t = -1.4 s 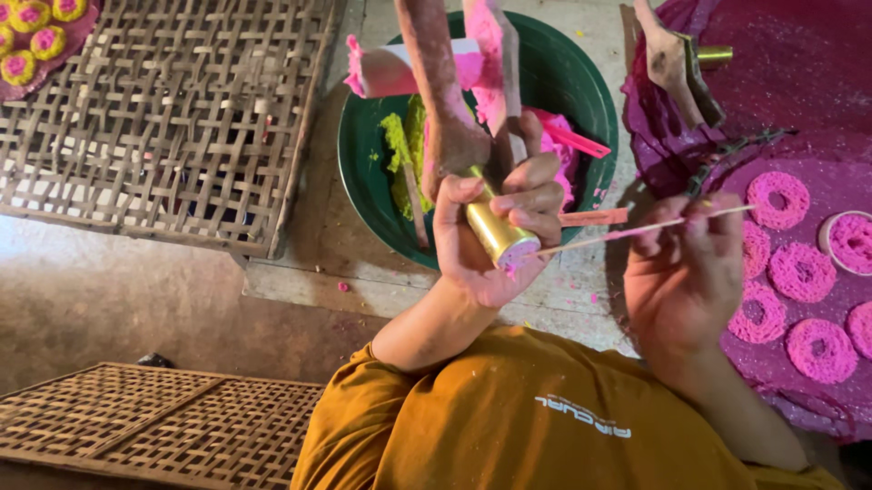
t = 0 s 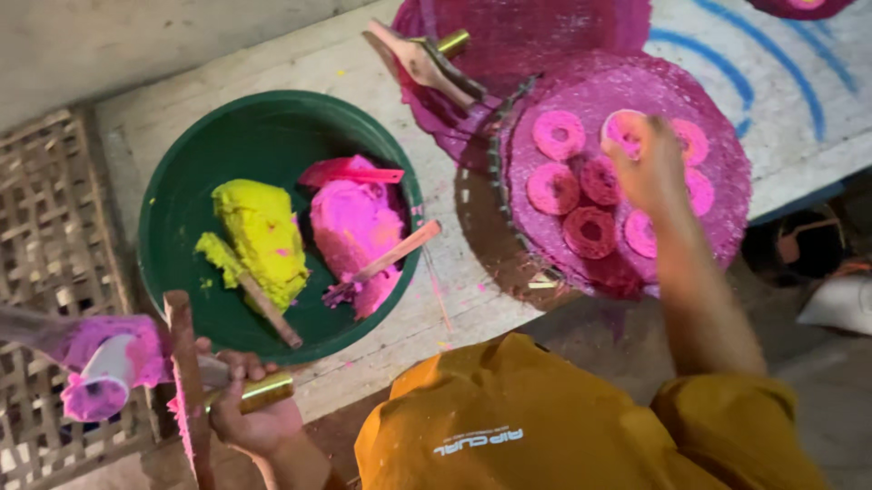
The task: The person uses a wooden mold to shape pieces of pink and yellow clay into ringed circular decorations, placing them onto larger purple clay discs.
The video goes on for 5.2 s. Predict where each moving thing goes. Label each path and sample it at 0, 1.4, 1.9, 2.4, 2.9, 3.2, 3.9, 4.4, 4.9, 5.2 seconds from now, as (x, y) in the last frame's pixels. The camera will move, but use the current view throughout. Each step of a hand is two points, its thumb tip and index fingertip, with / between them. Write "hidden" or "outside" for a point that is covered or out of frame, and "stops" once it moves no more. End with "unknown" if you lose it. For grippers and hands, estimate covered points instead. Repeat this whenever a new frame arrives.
wooden dough press with brass nozzle and white plunger: (184, 381) (428, 336) (418, 342) (444, 315) (348, 310) (214, 404) (236, 340) (215, 327) (311, 311) (232, 309)
white plastic ring: (625, 135) (594, 110) stops
pink-stained wooden spatula: (388, 259) (388, 259) (388, 259) (388, 259) (388, 259) (364, 296) (365, 246) (363, 256) (384, 311) (310, 273)
pink dough ring: (625, 135) (619, 138) (614, 143) (663, 105) (349, 307) (221, 403) (245, 338) (224, 323) hidden hidden
left hand: (236, 382)/(203, 347) (469, 327)/(444, 295) (459, 334)/(444, 315) (467, 284)/(440, 278) (369, 290)/(345, 279) (231, 372)/(178, 367) (243, 308)/(188, 304) (228, 305)/(168, 300) (318, 303)/(297, 277) (251, 292)/(197, 278)
right hand: (606, 147)/(622, 115) (631, 152)/(628, 124) (621, 146)/(613, 133) (691, 114)/(674, 86) (467, 257)/(414, 274) (396, 270)/(372, 261) (366, 258)/(366, 250) (408, 247)/(381, 249) (355, 348)/(322, 333) (369, 286)/(326, 253)

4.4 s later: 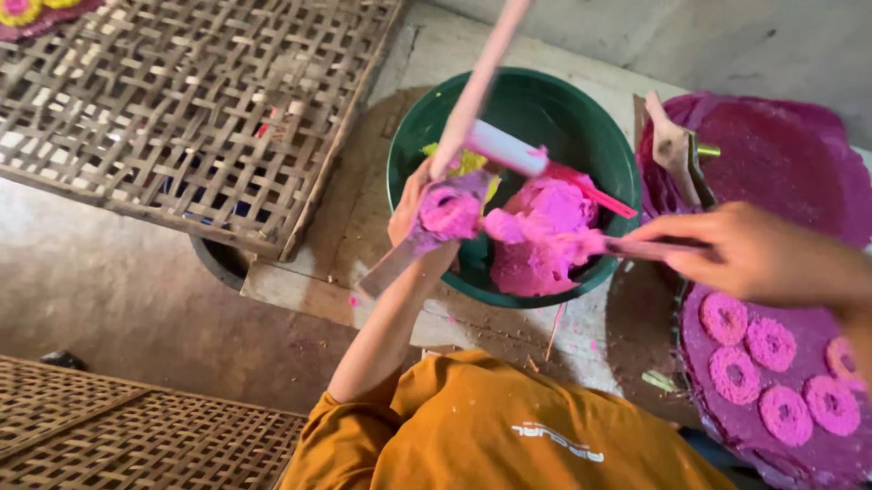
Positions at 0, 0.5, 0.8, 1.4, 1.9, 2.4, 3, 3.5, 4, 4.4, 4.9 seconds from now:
wooden dough press with brass nozzle and white plunger: (447, 207) (503, 253) (466, 204) (495, 185) (519, 226) (504, 226) (507, 231) (444, 201) (477, 176) (475, 138) (734, 354)
pink-stained wooden spatula: (606, 245) (630, 292) (576, 223) (558, 250) (627, 239) (648, 251) (705, 259) (618, 247) (571, 230) (532, 258) (553, 245)
left hand: (467, 200)/(441, 163) (513, 251)/(517, 221) (491, 204)/(467, 165) (518, 194)/(505, 145) (533, 252)/(538, 199) (522, 255)/(518, 205) (522, 241)/(518, 180) (476, 198)/(458, 149) (507, 180)/(505, 131) (499, 155)/(468, 91) (651, 367)/(682, 365)
right hand: (664, 265)/(625, 250) (580, 302)/(564, 272) (617, 268)/(605, 221) (567, 270)/(562, 232) (582, 253)/(582, 244) (583, 267)/(583, 256) (649, 272)/(617, 247) (621, 267)/(609, 229) (570, 259)/(565, 225) (549, 285)/(544, 256) outside/(847, 246)

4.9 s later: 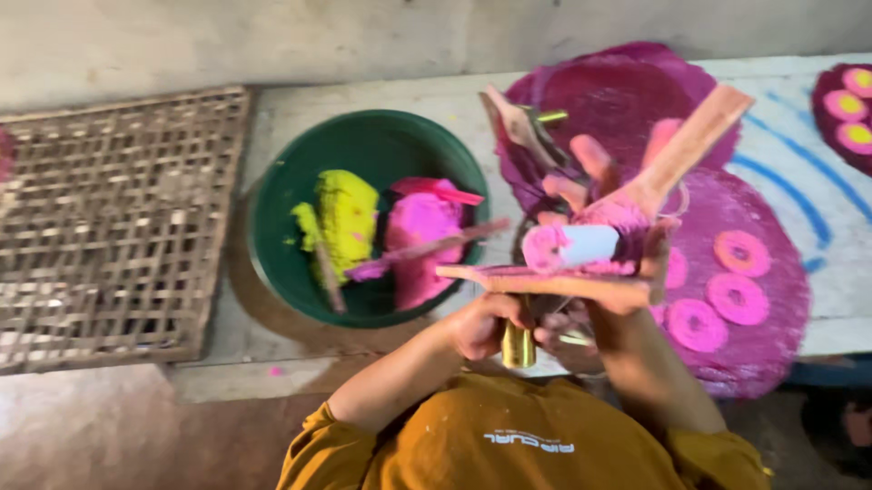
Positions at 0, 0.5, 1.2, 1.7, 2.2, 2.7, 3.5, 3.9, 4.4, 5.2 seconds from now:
wooden dough press with brass nozzle and white plunger: (559, 272) (776, 364) (797, 293) (830, 273) (829, 274) (801, 265) (685, 187) (678, 185) (663, 172) (709, 163)
white plastic ring: (670, 199) (670, 199) (670, 199) (670, 199) (602, 222) (628, 221) stops
round tray lined with purple mesh: (681, 279) (681, 279) (642, 264) (676, 257) (657, 252) stops
left hand: (519, 312)/(547, 300) (756, 396)/(755, 369) (581, 167)/(574, 169) (576, 273)/(537, 246) (590, 204)/(583, 199) (627, 188)/(610, 173) (594, 115)/(615, 104) (586, 128)/(599, 119) (577, 105)/(591, 101) (620, 83)/(683, 72)
right hand: (672, 212)/(585, 142) (863, 391)/outside (784, 386)/(782, 337) (784, 353)/(794, 298) (768, 350)/(780, 306) (819, 346)/(772, 306) (744, 201)/(716, 221) (725, 192)/(722, 251) (702, 188)/(701, 237) (762, 184)/(722, 228)

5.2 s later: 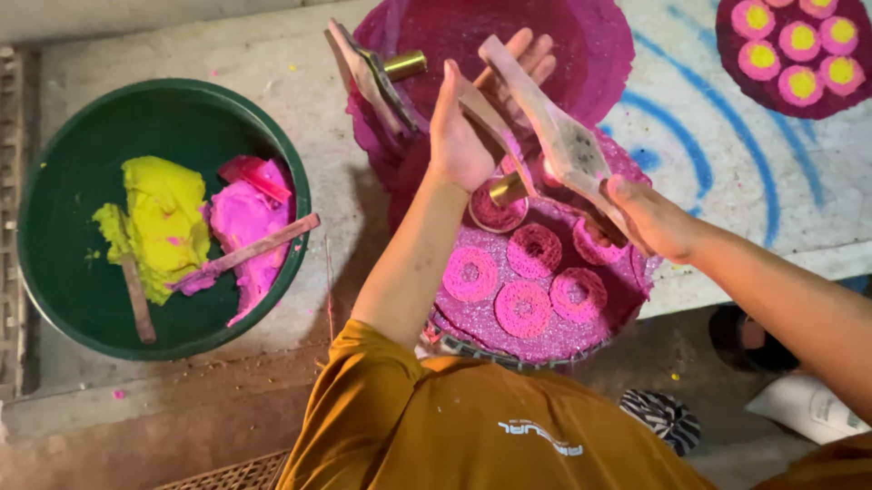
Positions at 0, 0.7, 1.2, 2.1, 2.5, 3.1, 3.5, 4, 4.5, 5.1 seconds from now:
wooden dough press with brass nozzle and white plunger: (559, 157) (623, 156) (691, 226) (503, 208) (477, 211) (468, 198) (491, 176) (516, 147) (620, 198) outside
white plastic ring: (499, 206) (499, 206) (449, 221) (455, 230) (458, 234) (458, 234) (458, 234) (458, 228) stops
left hand: (439, 68)/(522, 42) (510, 228)/(486, 159) (456, 258)/(427, 172) (388, 135)/(416, 135) (364, 153)/(382, 159) (362, 132)/(378, 149) (390, 105)/(404, 119) (425, 179)/(423, 166) (443, 250)/(454, 221) (544, 487)/(548, 449)
right hand: (616, 179)/(586, 223) (670, 200)/(609, 220) (745, 294)/(661, 257) (552, 202)/(547, 254) (513, 205)/(546, 252) (503, 201)/(524, 231) (523, 180)/(537, 191) (554, 173)/(542, 189) (661, 258)/(611, 259) outside/(632, 438)

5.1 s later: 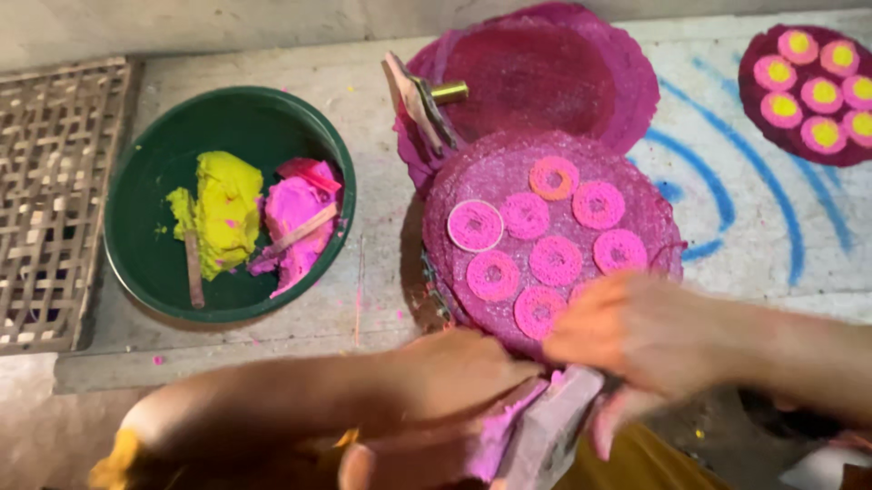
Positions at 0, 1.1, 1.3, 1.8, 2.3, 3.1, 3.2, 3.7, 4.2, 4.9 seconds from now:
wooden dough press with brass nozzle and white plunger: (531, 429) (391, 279) (391, 281) (385, 255) (342, 237) (305, 253) (305, 252) (397, 232) (180, 282) (164, 272)
pink-stained wooden spatula: (297, 234) (297, 234) (297, 234) (297, 234) (297, 234) (297, 234) (297, 234) (297, 234) (281, 252) (304, 220)
pink dough ring: (525, 215) (525, 215) (525, 215) (525, 215) (525, 215) (536, 194) (545, 200) (382, 228) (181, 284) (166, 273)
left hand: (506, 429)/(515, 400) (396, 326)/(418, 321) (389, 319)/(414, 303) (390, 294)/(405, 298) (367, 262)/(371, 240) (334, 273)/(342, 260) (334, 270)/(340, 258) (417, 234)/(403, 195) (216, 281)/(210, 270) (151, 244)/(147, 226)
right hand: (590, 455)/(577, 374) (481, 264)/(463, 264) (457, 302)/(444, 286) (552, 263)/(547, 247) (685, 345)/(673, 323) (539, 198)/(535, 180) (544, 204)/(547, 185) (443, 257)/(397, 235) (311, 216)/(301, 201) (344, 220)/(308, 229)

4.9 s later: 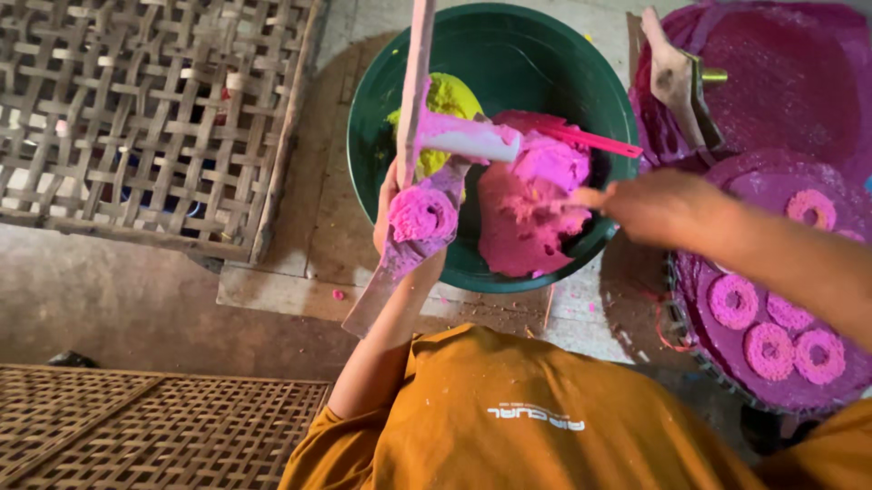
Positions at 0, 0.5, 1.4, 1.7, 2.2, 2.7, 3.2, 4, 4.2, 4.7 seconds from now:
wooden dough press with brass nozzle and white plunger: (420, 214) (415, 200) (487, 188) (438, 163) (456, 142) (461, 162) (451, 189) (463, 146) (448, 138) (389, 90)
pink-stained wooden spatula: (586, 200) (604, 261) (662, 234) (661, 234) (580, 211) (590, 215) (676, 250) (573, 208) (545, 225) (551, 232)
left hand: (423, 179)/(407, 151) (436, 172)/(402, 142) (502, 224)/(496, 169) (467, 165)/(463, 132) (471, 152)/(454, 87) (463, 148)/(456, 93) (474, 204)/(478, 193) (476, 144)/(445, 80) (466, 160)/(423, 78) (428, 106)/(411, 70)
right hand: (636, 216)/(561, 206) (633, 271)/(586, 254) (610, 242)/(591, 212) (658, 250)/(635, 214) (582, 242)/(567, 224) (608, 227)/(594, 218) (638, 259)/(609, 223) (558, 222)/(546, 175) (568, 251)/(553, 214) (569, 253)/(548, 223)

